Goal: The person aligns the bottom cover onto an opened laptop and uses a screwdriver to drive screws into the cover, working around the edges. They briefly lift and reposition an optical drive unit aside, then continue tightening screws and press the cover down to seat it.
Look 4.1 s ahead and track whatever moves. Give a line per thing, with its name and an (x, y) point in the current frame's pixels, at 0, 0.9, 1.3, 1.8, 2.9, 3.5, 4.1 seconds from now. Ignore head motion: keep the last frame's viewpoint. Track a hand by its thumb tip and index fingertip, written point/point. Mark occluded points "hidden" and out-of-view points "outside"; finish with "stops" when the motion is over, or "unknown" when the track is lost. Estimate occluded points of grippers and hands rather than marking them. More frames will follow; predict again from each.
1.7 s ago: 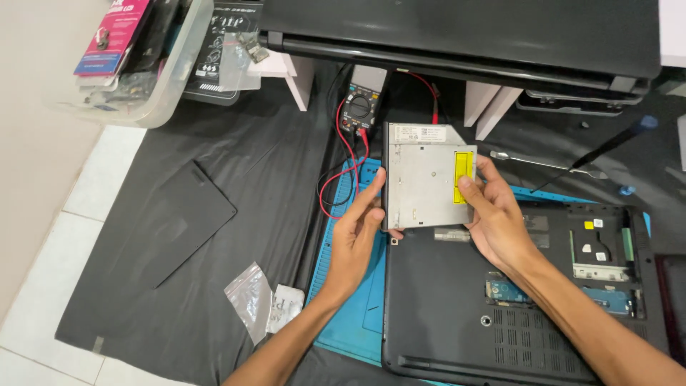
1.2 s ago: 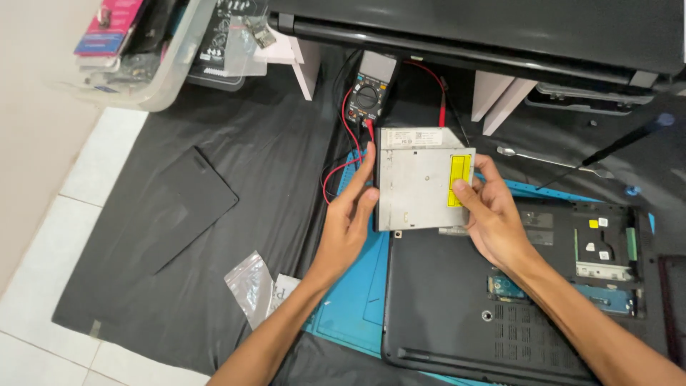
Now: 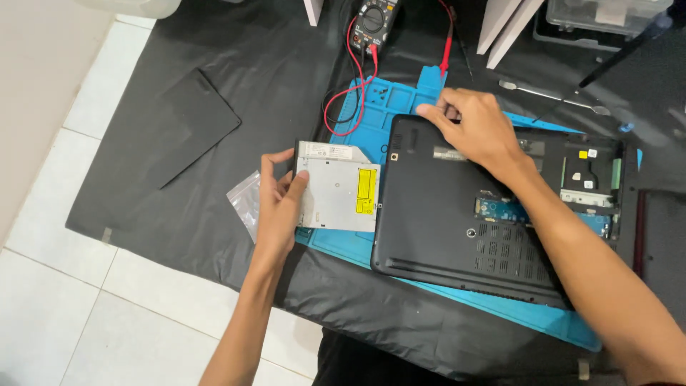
silver optical drive with yellow label: (337, 189) (361, 198) (379, 198) hidden hidden hidden hidden
black screwdriver with blue cap: (611, 62) (611, 62) (611, 62) (611, 62) (611, 62) (633, 66) (667, 64)
left hand: (306, 174)/(294, 154) (326, 181)/(322, 163) (368, 202)/(363, 171) (395, 215)/(393, 180) (323, 164)/(326, 156) (354, 159)/(349, 150) (493, 160)/(491, 149)
right hand: (421, 112)/(444, 115) (425, 109)/(446, 112) (429, 101)/(447, 109) (432, 100)/(452, 111) (629, 95)/(652, 64) (620, 62)/(650, 70) (659, 63)/outside

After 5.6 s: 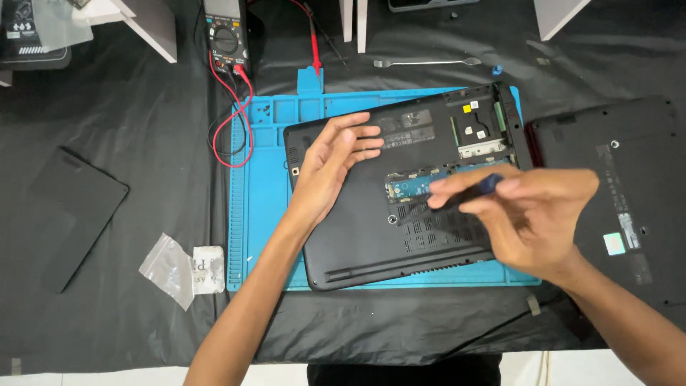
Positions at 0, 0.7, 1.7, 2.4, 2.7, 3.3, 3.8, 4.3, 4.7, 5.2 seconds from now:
black screwdriver with blue cap: (456, 197) (422, 204) (427, 222) (414, 193) (340, 99) (293, 81) (356, 74) (370, 80) (373, 94) (352, 75)
tiny black screw: hidden hidden hidden hidden hidden hidden (246, 117) (250, 124) (250, 130) (245, 135)
left hand: (347, 132)/(367, 117) (352, 135)/(372, 124) (392, 172)/(399, 158) (365, 169)/(366, 138) (227, 136)/(232, 119) (228, 135)/(228, 124) (252, 144)/(240, 122) (248, 137)/(247, 130) (253, 142)/(249, 132) (267, 155)/(259, 125)
right hand: (470, 197)/(494, 173) (428, 230)/(445, 206) (434, 232)/(444, 212) (414, 207)/(413, 183) (341, 103)/(346, 82) (292, 82)/(294, 64) (360, 71)/(377, 45) (377, 77)/(400, 52) (378, 87)/(400, 68) (341, 81)/(369, 22)

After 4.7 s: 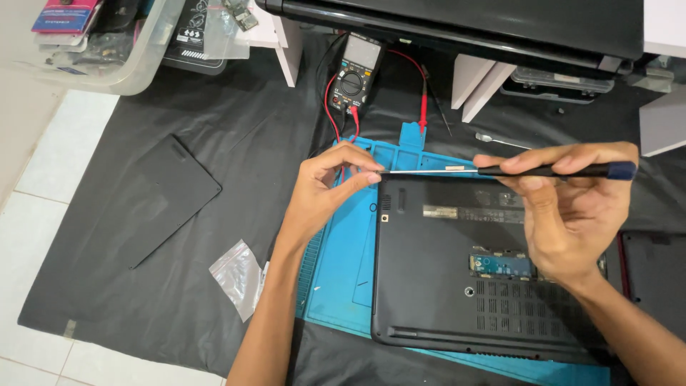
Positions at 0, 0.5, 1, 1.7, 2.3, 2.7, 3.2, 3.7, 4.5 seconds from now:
black screwdriver with blue cap: (512, 170) (513, 155) (494, 189) (438, 189) (430, 151) (409, 146) (402, 144) (401, 144) (409, 150)
tiny black screw: (384, 172) (395, 181) (437, 227) (401, 216) (385, 185) stops
left hand: (377, 180)/(377, 171) (389, 197)/(390, 168) (390, 180)/(390, 163) (386, 191)/(394, 167) (384, 189)/(383, 164) (385, 192)/(380, 162) (387, 193)/(375, 165) (388, 193)/(368, 170) (388, 193)/(369, 176)
right hand: (531, 170)/(565, 161) (508, 160)/(577, 126) (501, 191)/(556, 161) (449, 193)/(480, 167) (441, 152)/(477, 131) (416, 149)/(440, 118) (406, 139)/(429, 109) (404, 147)/(425, 121) (407, 149)/(431, 124)

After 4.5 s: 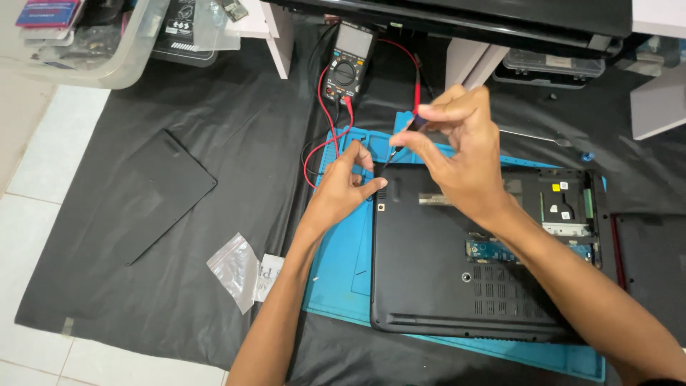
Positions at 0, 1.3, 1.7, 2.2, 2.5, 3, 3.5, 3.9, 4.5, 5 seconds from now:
black screwdriver with blue cap: (405, 137) (402, 121) (413, 118) (429, 117) (425, 118) (433, 117) (431, 127) (477, 150) (425, 187) (401, 180)
tiny black screw: hidden hidden (355, 144) (356, 148) (354, 150) (358, 147) (358, 151) (414, 196) (395, 217) (385, 213)
left hand: (385, 183)/(365, 166) (336, 151)/(340, 143) (349, 151)/(348, 143) (354, 155)/(342, 153) (355, 155)/(349, 152) (354, 153)/(356, 148) (358, 156)/(356, 151) (379, 167)/(377, 134) (378, 176)/(383, 162) (381, 188)/(381, 162)
right hand: (403, 136)/(427, 110) (417, 119)/(421, 101) (430, 114)/(439, 94) (447, 110)/(461, 91) (446, 113)/(460, 92) (452, 111)/(470, 93) (446, 117)/(478, 99) (490, 148)/(543, 114) (440, 180)/(460, 160) (398, 178)/(418, 152)

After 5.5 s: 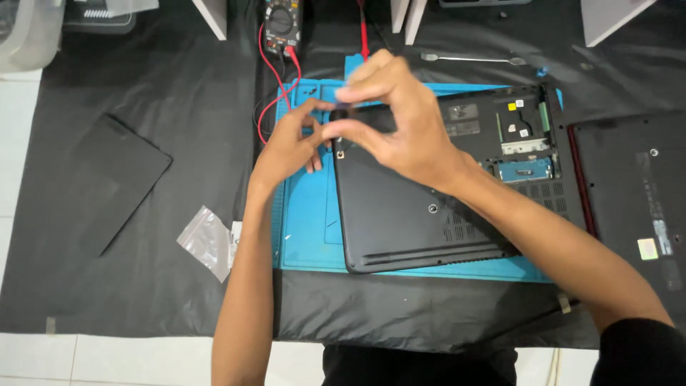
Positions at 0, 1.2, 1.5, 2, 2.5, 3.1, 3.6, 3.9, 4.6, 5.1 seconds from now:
black laptop with open service bays: (456, 180) (454, 189) (454, 189) (454, 189) (454, 189) (454, 189) (465, 188) (456, 192) (515, 173) (502, 177)
black screwdriver with blue cap: (340, 120) (341, 127) (339, 129) (336, 129) (422, 57) (416, 55) (610, 41) outside outside outside
tiny black screw: (341, 154) (326, 158) (327, 161) hidden hidden hidden hidden hidden hidden hidden
tiny black screw: hidden hidden hidden hidden (330, 101) (329, 102) (477, 90) (570, 130) outside outside
left hand: (332, 127)/(331, 107) (291, 105)/(290, 90) (294, 102)/(290, 93) (303, 100)/(296, 94) (321, 108)/(319, 92) (321, 112)/(323, 106) (396, 112)/(382, 87) (486, 122)/(457, 91) (564, 128)/(517, 87) (547, 131)/(502, 91)
right hand: (336, 124)/(349, 92) (349, 127)/(365, 99) (356, 121)/(361, 101) (339, 139)/(348, 108) (428, 57)/(445, 28) (423, 54)/(438, 28) (629, 40)/(654, 13) outside outside outside

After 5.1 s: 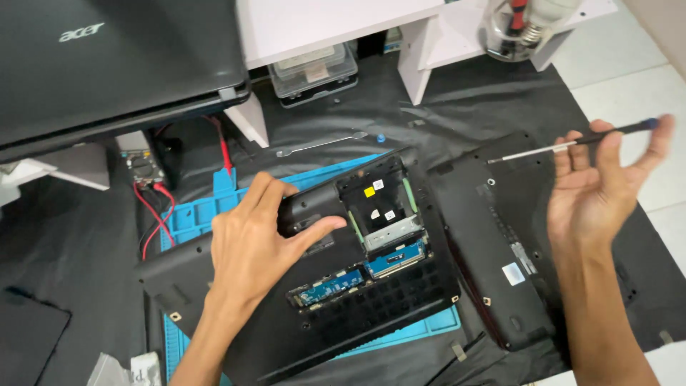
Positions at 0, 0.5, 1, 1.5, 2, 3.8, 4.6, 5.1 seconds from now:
black screwdriver with blue cap: (581, 140) (559, 248) (505, 266) (501, 243) (432, 187) hidden hidden hidden
tiny black screw: (490, 162) (426, 205) (422, 213) (417, 208) (388, 206) hidden hidden hidden
left hand: (338, 223)/(288, 200) (328, 217)/(282, 197) (334, 218)/(288, 200) (333, 217)/(288, 196) (319, 208)/(287, 189) (155, 228)/(148, 221) (136, 238)/(132, 228) (149, 237)/(148, 232)
right hand: (615, 145)/(654, 128) (585, 238)/(599, 225) (490, 264)/(503, 248) (512, 258)/(554, 238) (439, 186)/(493, 179) unknown

